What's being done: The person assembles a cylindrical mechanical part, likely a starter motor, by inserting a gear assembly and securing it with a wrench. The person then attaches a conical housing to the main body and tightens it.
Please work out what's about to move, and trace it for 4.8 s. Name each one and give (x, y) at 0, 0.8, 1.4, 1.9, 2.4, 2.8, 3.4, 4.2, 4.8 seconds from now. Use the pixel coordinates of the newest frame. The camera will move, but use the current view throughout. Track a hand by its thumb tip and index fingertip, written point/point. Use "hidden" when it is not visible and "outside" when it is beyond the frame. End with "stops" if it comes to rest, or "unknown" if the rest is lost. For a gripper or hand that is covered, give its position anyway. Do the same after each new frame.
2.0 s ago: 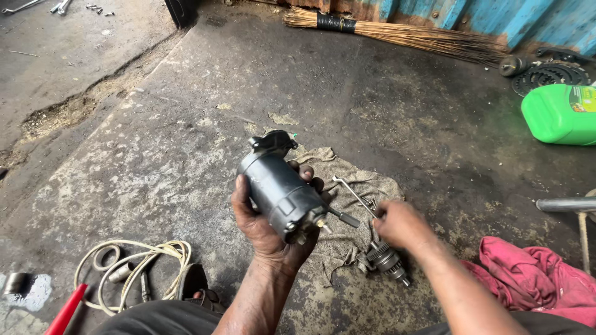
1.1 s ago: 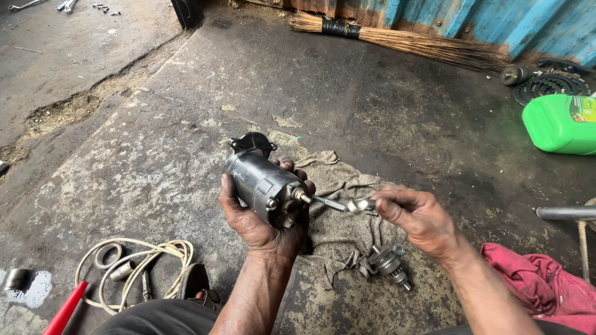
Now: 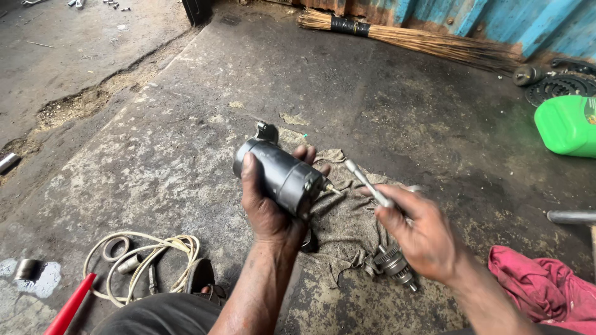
black cylindrical starter motor body: (280, 178) (292, 178) (280, 174) (294, 183) (304, 188) (308, 188) (303, 185) (289, 177) (295, 186)
silver offset ring wrench: (400, 196) (427, 204) (438, 203) (443, 198) (435, 239) (432, 230) (427, 217) (343, 300) (417, 203)
slim steel socket bit: (368, 184) (345, 219) (355, 210) (348, 218) (347, 242) (341, 239) (339, 245) (335, 235) (331, 234)
left hand: (251, 159)/(271, 151) (295, 163)/(290, 162) (278, 158)/(275, 154) (303, 166)/(289, 170) (309, 180)/(315, 174) (306, 175)/(326, 175) (303, 168)/(309, 174) (280, 167)/(305, 157) (305, 173)/(301, 183)
right hand: (381, 208)/(366, 194) (351, 248)/(348, 215) (367, 237)/(360, 207) (354, 244)/(351, 213) (346, 268)/(348, 232) (336, 260)/(324, 240) (342, 259)/(338, 233) (347, 229)/(323, 250) (332, 245)/(335, 229)

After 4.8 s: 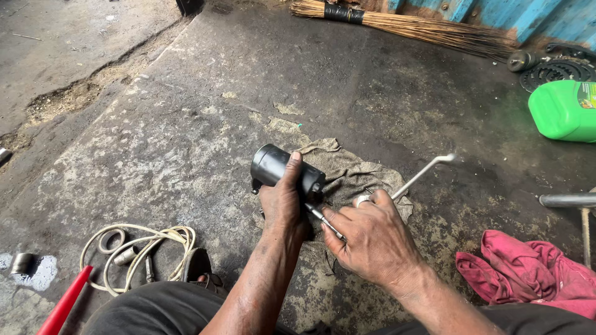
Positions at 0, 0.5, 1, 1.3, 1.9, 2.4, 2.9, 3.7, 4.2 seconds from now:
black cylindrical starter motor body: (288, 174) (291, 177) (297, 178) (291, 173) (294, 176) (290, 171) (339, 190) (339, 190) (335, 188)
silver offset ring wrench: (407, 185) (416, 186) (403, 218) (407, 260) (387, 278) (375, 288) (365, 301) stops
slim steel socket bit: (323, 220) (322, 219) (327, 239) (318, 233) (319, 241) (300, 304) (302, 310) stops
left hand: (297, 160)/(294, 171) (301, 158)/(295, 168) (298, 173)/(307, 164) (285, 171)/(305, 154) (289, 167)/(300, 149) (300, 161)/(284, 144) (359, 214)/(343, 178) (357, 216)/(341, 180) (353, 214)/(334, 179)
right hand: (325, 230)/(327, 215) (328, 238)/(330, 216) (320, 247)/(339, 261) (316, 242)/(333, 264) (315, 231)/(324, 263) (311, 318)/(325, 312) (405, 237)/(407, 225) (371, 227)/(376, 224) (369, 232)/(376, 224)

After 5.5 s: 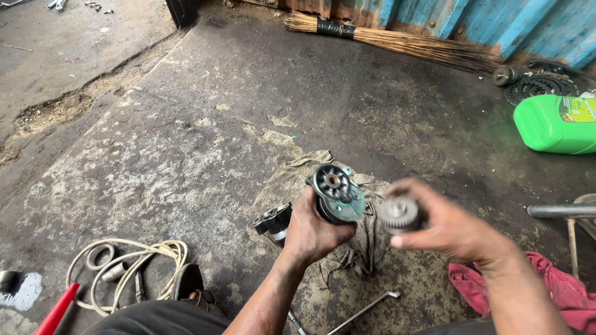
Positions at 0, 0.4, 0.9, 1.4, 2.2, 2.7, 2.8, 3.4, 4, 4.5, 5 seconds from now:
black cylindrical starter motor body: (336, 199) (359, 225) (361, 245) (372, 268) (351, 245) (400, 316) (388, 300) (372, 288) (380, 295) (373, 291) (375, 299)
steel pinion gear assembly: (400, 214) (426, 198) (404, 217) (410, 218) (391, 204) (460, 271) (428, 234) (392, 214) (427, 223) (413, 221) (436, 236)
left hand: (354, 225)/(338, 189) (372, 261)/(369, 213) (368, 279)/(368, 233) (394, 289)/(379, 252) (370, 274)/(342, 243) (365, 297)/(404, 299) (374, 296)/(406, 290) (375, 255)/(389, 259) (389, 287)/(392, 264) (374, 281)/(378, 248) (377, 280)/(386, 270)
right hand: (394, 246)/(386, 206) (415, 231)/(410, 188) (402, 248)/(392, 205) (431, 169)/(402, 183) (420, 168)/(390, 183) (492, 167)/(429, 216) (470, 156)/(403, 191) (374, 185)/(366, 194) (430, 227)/(387, 195) (427, 256)/(385, 202) (434, 281)/(394, 227)

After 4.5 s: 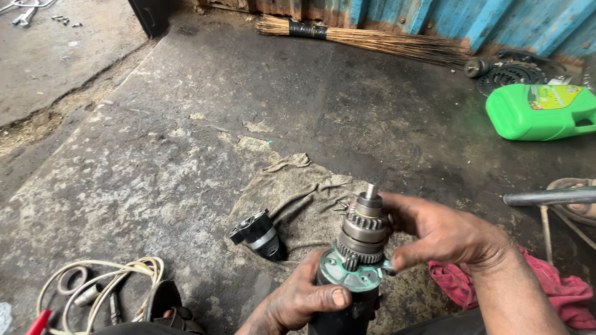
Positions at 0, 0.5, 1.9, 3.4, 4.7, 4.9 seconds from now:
black cylindrical starter motor body: (346, 298) (351, 306) (319, 222) (261, 200) stops
silver offset ring wrench: (339, 322) (339, 322) (339, 322) (384, 208) (395, 207) (398, 205)
slim steel socket bit: hidden hidden outside (306, 213) (307, 220) (308, 220)
steel pinion gear assembly: (364, 231) (384, 245) (355, 216) hidden hidden hidden
left hand: (344, 289)/(354, 252) (347, 288)/(363, 274) (303, 198)/(316, 195) (243, 179)/(263, 178) (250, 179)/(264, 178) (256, 178)/(263, 177)
right hand: (395, 260)/(356, 206) (401, 286)/(363, 232) (344, 233)/(363, 201) (321, 242)/(310, 221) (317, 234)/(320, 218) (318, 237)/(320, 214)

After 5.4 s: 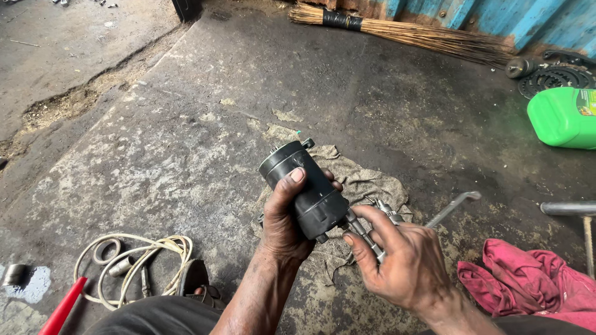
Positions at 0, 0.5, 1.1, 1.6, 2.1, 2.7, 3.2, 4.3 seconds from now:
black cylindrical starter motor body: (304, 190) (303, 188) (290, 186) (295, 192) (296, 182) (285, 181) (342, 202) (382, 249)
silver offset ring wrench: (436, 220) (428, 215) (418, 210) (397, 239) (395, 266) (391, 298) (401, 302) (401, 302)
slim steel socket bit: (364, 235) (361, 227) (319, 235) (332, 249) (326, 242) (311, 331) (306, 327) hidden
steel pinion gear assembly: (390, 216) (390, 216) (390, 216) (390, 216) (390, 216) (390, 216) (391, 214) (409, 193)
left hand: (299, 177)/(315, 169) (300, 179)/(321, 173) (283, 163)/(290, 173) (296, 172)/(293, 176) (287, 175)/(297, 157) (299, 177)/(289, 162) (367, 223)/(341, 189) (401, 276)/(382, 232)
right hand: (351, 239)/(354, 205) (347, 229)/(341, 200) (327, 247)/(332, 236) (324, 249)/(329, 245) (318, 251)/(320, 246) (324, 334)/(324, 319) (377, 227)/(400, 203) (395, 207)/(387, 176)

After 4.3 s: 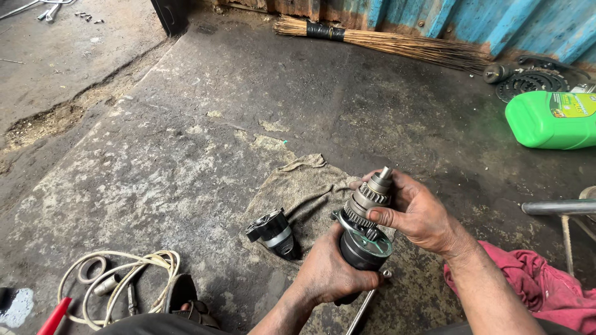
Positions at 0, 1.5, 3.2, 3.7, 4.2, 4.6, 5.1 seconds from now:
black cylindrical starter motor body: (361, 254) (312, 242) hidden (349, 302) (345, 295) (358, 313) (347, 300)
steel pinion gear assembly: (369, 200) (273, 177) hidden hidden hidden hidden (394, 262)
black conical housing with silver band: (275, 234) (261, 233) (443, 221) (384, 230) (375, 211) (388, 233) (373, 212)
left hand: (379, 280)/(362, 238) (330, 256)/(329, 205) unknown
right hand: (372, 212)/(364, 182) (300, 218)/(292, 238) (488, 190)/(430, 148) (401, 219)/(349, 185) (397, 215)/(346, 183) (433, 229)/(347, 194) (396, 192)/(343, 191)

